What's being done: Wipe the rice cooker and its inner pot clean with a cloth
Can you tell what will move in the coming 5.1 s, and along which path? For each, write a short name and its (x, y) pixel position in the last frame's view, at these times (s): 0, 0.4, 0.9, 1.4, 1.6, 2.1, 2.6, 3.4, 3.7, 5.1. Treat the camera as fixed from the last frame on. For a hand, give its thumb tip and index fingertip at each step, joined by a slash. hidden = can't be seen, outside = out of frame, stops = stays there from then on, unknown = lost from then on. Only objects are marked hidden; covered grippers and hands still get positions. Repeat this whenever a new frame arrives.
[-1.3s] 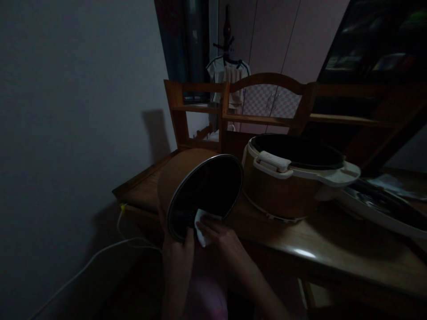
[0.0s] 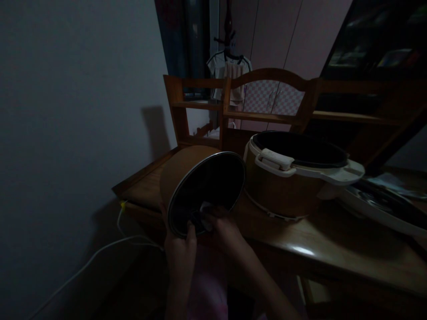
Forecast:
small white cloth: (206, 216) (202, 217) (202, 218) (202, 218) (202, 218) (202, 218) (202, 218) (202, 217) (201, 217) (214, 210)
left hand: (191, 221)/(182, 210) (191, 221)/(184, 213) (190, 221)/(184, 214) (190, 221)/(185, 216) (191, 221)/(183, 213) (191, 221)/(187, 218) (191, 222)/(185, 216) (193, 220)/(182, 214) (197, 221)/(189, 214) (195, 219)/(176, 203)
right hand: (205, 230)/(198, 214) (200, 227)/(195, 211) (210, 223)/(201, 214) (210, 223)/(200, 214) (210, 223)/(200, 214) (210, 223)/(201, 214) (210, 223)/(200, 213) (207, 221)/(199, 215) (202, 225)/(197, 212) (216, 222)/(207, 211)

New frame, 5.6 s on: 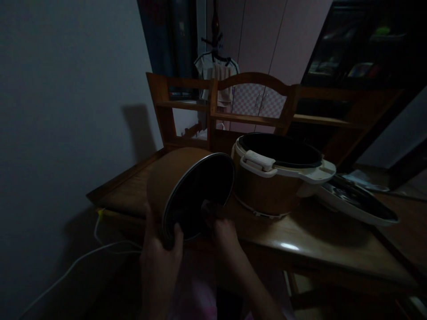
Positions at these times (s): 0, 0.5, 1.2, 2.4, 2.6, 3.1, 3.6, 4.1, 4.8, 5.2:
brown inner pot with black lining: (191, 193) (195, 188) (196, 187) (196, 187) (195, 186) (195, 187) (195, 187) (196, 186) (190, 191) (174, 195)
small white cloth: (206, 210) (180, 227) (207, 206) (200, 211) (198, 214) (187, 223) (206, 213) (205, 213) (197, 222) (172, 235)
left hand: (180, 223)/(150, 204) (163, 209)/(150, 193) (175, 172)/(189, 150) (178, 173)/(197, 153) (178, 173)/(197, 153) (178, 173)/(196, 153) (177, 174)/(195, 153) (171, 204)/(145, 186) (174, 217)/(157, 209) (148, 218)/(126, 198)
right hand: (212, 220)/(201, 208) (193, 236)/(174, 221) (212, 214)/(203, 205) (208, 222)/(197, 213) (205, 225)/(195, 217) (200, 234)/(183, 217) (214, 221)/(204, 209) (214, 222)/(203, 209) (203, 229)/(195, 216) (177, 253)/(169, 224)

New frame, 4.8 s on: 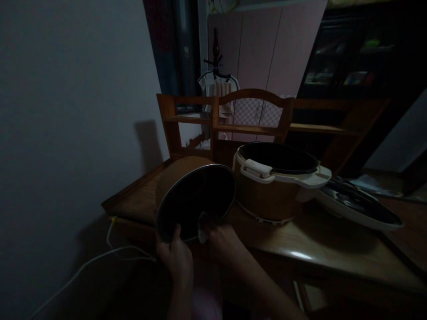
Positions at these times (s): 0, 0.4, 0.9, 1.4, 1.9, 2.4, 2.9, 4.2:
brown inner pot with black lining: (195, 198) (181, 202) (190, 195) (189, 195) (192, 193) (194, 192) (196, 190) (197, 190)
small white cloth: (202, 228) (179, 240) (183, 236) (187, 234) (203, 225) (204, 219) (200, 225) (201, 225)
left hand: (180, 222)/(165, 215) (158, 222)/(140, 204) (169, 215)/(150, 196) (164, 213)/(152, 195) (168, 212)/(157, 188) (169, 210)/(162, 184) (172, 208)/(169, 180) (173, 207)/(173, 178)
right hand: (208, 235)/(200, 223) (183, 258)/(176, 230) (192, 253)/(176, 226) (194, 249)/(183, 225) (209, 232)/(202, 221) (210, 223)/(203, 210) (208, 230)/(197, 214) (208, 229)/(197, 214)

